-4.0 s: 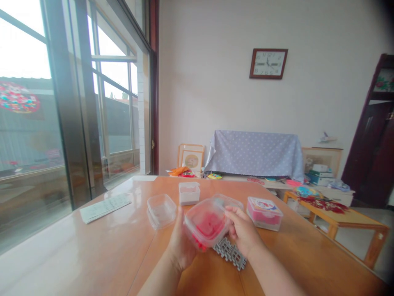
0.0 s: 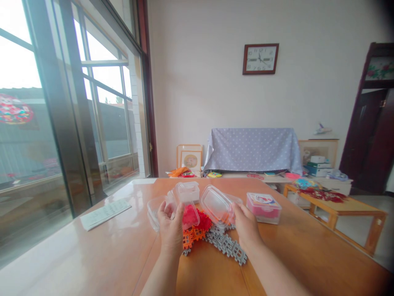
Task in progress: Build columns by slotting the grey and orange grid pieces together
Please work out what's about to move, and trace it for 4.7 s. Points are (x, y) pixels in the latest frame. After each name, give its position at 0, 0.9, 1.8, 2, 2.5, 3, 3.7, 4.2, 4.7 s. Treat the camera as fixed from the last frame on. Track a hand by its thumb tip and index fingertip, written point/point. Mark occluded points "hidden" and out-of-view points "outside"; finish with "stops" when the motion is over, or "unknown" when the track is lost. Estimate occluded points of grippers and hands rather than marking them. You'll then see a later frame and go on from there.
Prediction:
clear square plastic container: (183, 211) (190, 208) (178, 209) (177, 209) (180, 211) (175, 208) (116, 212) (112, 229) (119, 233)
clear square plastic lid: (217, 205) (221, 204) (220, 205) (219, 205) (215, 199) (207, 205) (160, 225) (133, 243) (131, 245)
bunch of red interlocking tiles: (195, 218) (197, 224) (171, 253) stops
left hand: (180, 204)/(166, 202) (193, 208)/(174, 196) (164, 208)/(173, 205) (163, 209)/(174, 206) (165, 209)/(178, 206) (156, 209)/(169, 207) (92, 215)/(108, 213) (94, 227)/(103, 228) unknown
right hand: (233, 203)/(230, 210) (234, 202)/(230, 208) (234, 202)/(231, 207) (233, 202)/(230, 207) (230, 204)/(227, 202) (219, 216)/(216, 209) (173, 245)/(164, 237) (138, 263)/(129, 255) (176, 245)/(171, 239)

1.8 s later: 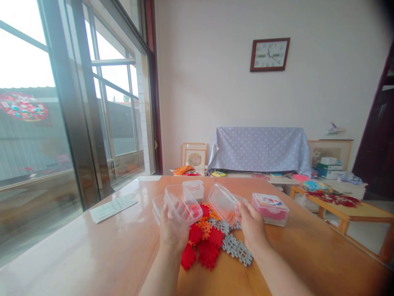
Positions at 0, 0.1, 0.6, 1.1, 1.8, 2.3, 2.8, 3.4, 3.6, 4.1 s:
clear square plastic container: (182, 206) (182, 207) (185, 208) (179, 205) (122, 208) (119, 224) (125, 227) (133, 232) (136, 228) (136, 225)
clear square plastic lid: (225, 204) (224, 204) (220, 198) (211, 204) (164, 222) (138, 238) (137, 240) (135, 242) (139, 237) (137, 236)
left hand: (169, 205)/(178, 203) (168, 205)/(178, 203) (170, 206)/(182, 204) (161, 206)/(174, 204) (101, 209)/(116, 207) (103, 220)/(111, 222) unknown
right hand: (240, 202)/(236, 207) (239, 202)/(235, 207) (235, 204)/(232, 202) (224, 215)/(221, 208) (178, 241)/(169, 234) (144, 257)/(136, 249) (181, 241)/(176, 235) (197, 225)/(192, 222) (199, 222)/(194, 219) (214, 212)/(213, 206)

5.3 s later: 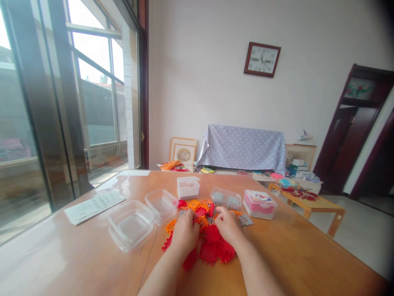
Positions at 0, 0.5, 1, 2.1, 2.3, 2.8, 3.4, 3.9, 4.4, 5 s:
clear rectangular plastic container: (226, 201) (226, 201) (226, 199) (204, 209) (204, 210) (212, 208) (210, 203) (204, 210) (199, 210) (198, 206)
clear rectangular plastic lid: (226, 196) (226, 196) (227, 194) (204, 201) (204, 203) (212, 202) (209, 197) (203, 205) (199, 205) (198, 202)
bunch of grey interlocking tiles: (226, 201) (226, 201) (223, 199) (203, 210) (203, 210) (211, 208) (210, 203) (205, 208) (202, 210) (200, 205)
bunch of grey and orange grid pieces: (205, 217) (209, 219) (234, 231) stops
left hand: (195, 225)/(197, 223) (205, 232)/(209, 231) (206, 234)/(210, 230) (207, 213)/(187, 191) (208, 215)/(187, 194) (215, 216)/(192, 195) (214, 212)/(200, 198) (198, 202)/(208, 200) (195, 204)/(205, 201) (194, 204)/(207, 203)
right hand: (219, 219)/(215, 210) (222, 202)/(222, 194) (228, 207)/(227, 202) (217, 212)/(212, 210) (219, 216)/(214, 211) (236, 196)/(238, 188) (225, 198)/(224, 194) (225, 204)/(216, 201) (221, 206)/(217, 199) (207, 222)/(207, 227)

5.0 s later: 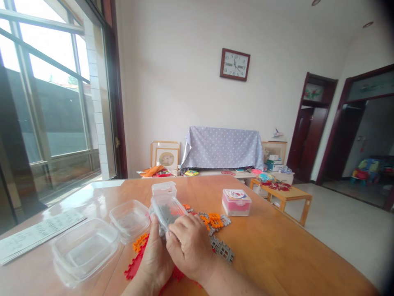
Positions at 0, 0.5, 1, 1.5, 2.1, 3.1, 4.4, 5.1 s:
clear rectangular plastic container: (169, 216) (168, 219) (171, 219) (169, 212) (151, 205) (153, 207) (168, 214) (163, 220)
clear rectangular plastic lid: (171, 211) (172, 212) (196, 202) (197, 206) (199, 204) (193, 196) (172, 224) (165, 229)
bunch of grey interlocking tiles: (167, 216) (167, 224) (172, 221) (173, 218) (180, 233) stops
left hand: (159, 216)/(177, 211) (160, 217)/(178, 214) (163, 215)/(175, 212) (167, 219)/(161, 211) (144, 213)/(140, 207) (134, 216)/(154, 211) (146, 216)/(152, 218) (127, 220)/(146, 215)
right hand: (171, 235)/(172, 240) (176, 226)/(178, 241) (211, 197)/(205, 205) (209, 198)/(204, 207) (211, 198)/(207, 207) (205, 202)/(201, 200) (198, 209)/(199, 204) (191, 215)/(190, 209)

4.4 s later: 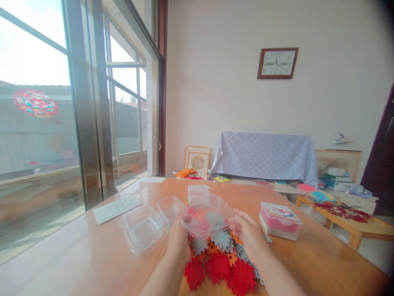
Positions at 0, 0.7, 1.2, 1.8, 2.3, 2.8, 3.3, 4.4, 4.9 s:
clear rectangular plastic container: (204, 214) (200, 218) (209, 195) (202, 185) stops
clear rectangular plastic lid: (208, 224) (202, 227) (210, 201) (202, 190) stops
bunch of red interlocking tiles: (219, 270) (219, 270) (219, 270) (219, 270) (219, 270) (219, 270) (227, 279) (229, 278) (224, 274)
bunch of grey interlocking tiles: (215, 238) (215, 238) (215, 238) (215, 238) (215, 238) (219, 245) (222, 250) (223, 251) (222, 245)
bunch of grey and orange grid pieces: (238, 248) (238, 248) (238, 248) hidden hidden (236, 254) (242, 254) (250, 254) (249, 254)
left hand: (188, 210)/(191, 214) (173, 210)/(186, 210) (172, 210)/(182, 213) (174, 208)/(183, 212) (174, 210)/(183, 212) (205, 229)/(202, 214) (209, 241)/(206, 235) (209, 233)/(207, 226) (211, 241)/(210, 234)
right hand: (235, 215)/(235, 210) (228, 220)/(226, 214) (231, 204)/(233, 200) (214, 192)/(218, 188) (212, 192)/(214, 193) (217, 236)/(213, 217) (230, 230)/(228, 221) (236, 222)/(240, 210) (234, 237)/(229, 217)

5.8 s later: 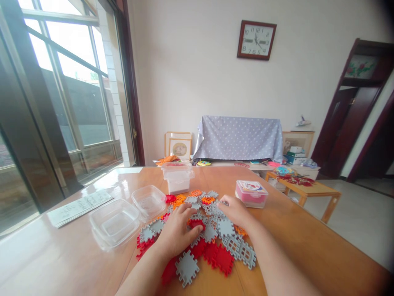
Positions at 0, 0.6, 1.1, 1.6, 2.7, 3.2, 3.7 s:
bunch of red interlocking tiles: (202, 252) (203, 250) (204, 249) (200, 246) stops
left hand: (199, 226)/(200, 214) (203, 243)/(204, 225) (193, 222)/(199, 214) (193, 208)/(194, 209) (190, 214)/(189, 208) (193, 215)/(192, 211) (192, 214)/(192, 210)
right hand: (218, 203)/(220, 206) (225, 237)/(220, 210) (225, 213)/(222, 201) (209, 206)/(211, 195) (233, 189)/(235, 183) (241, 192)/(262, 183) (244, 190)/(264, 180)

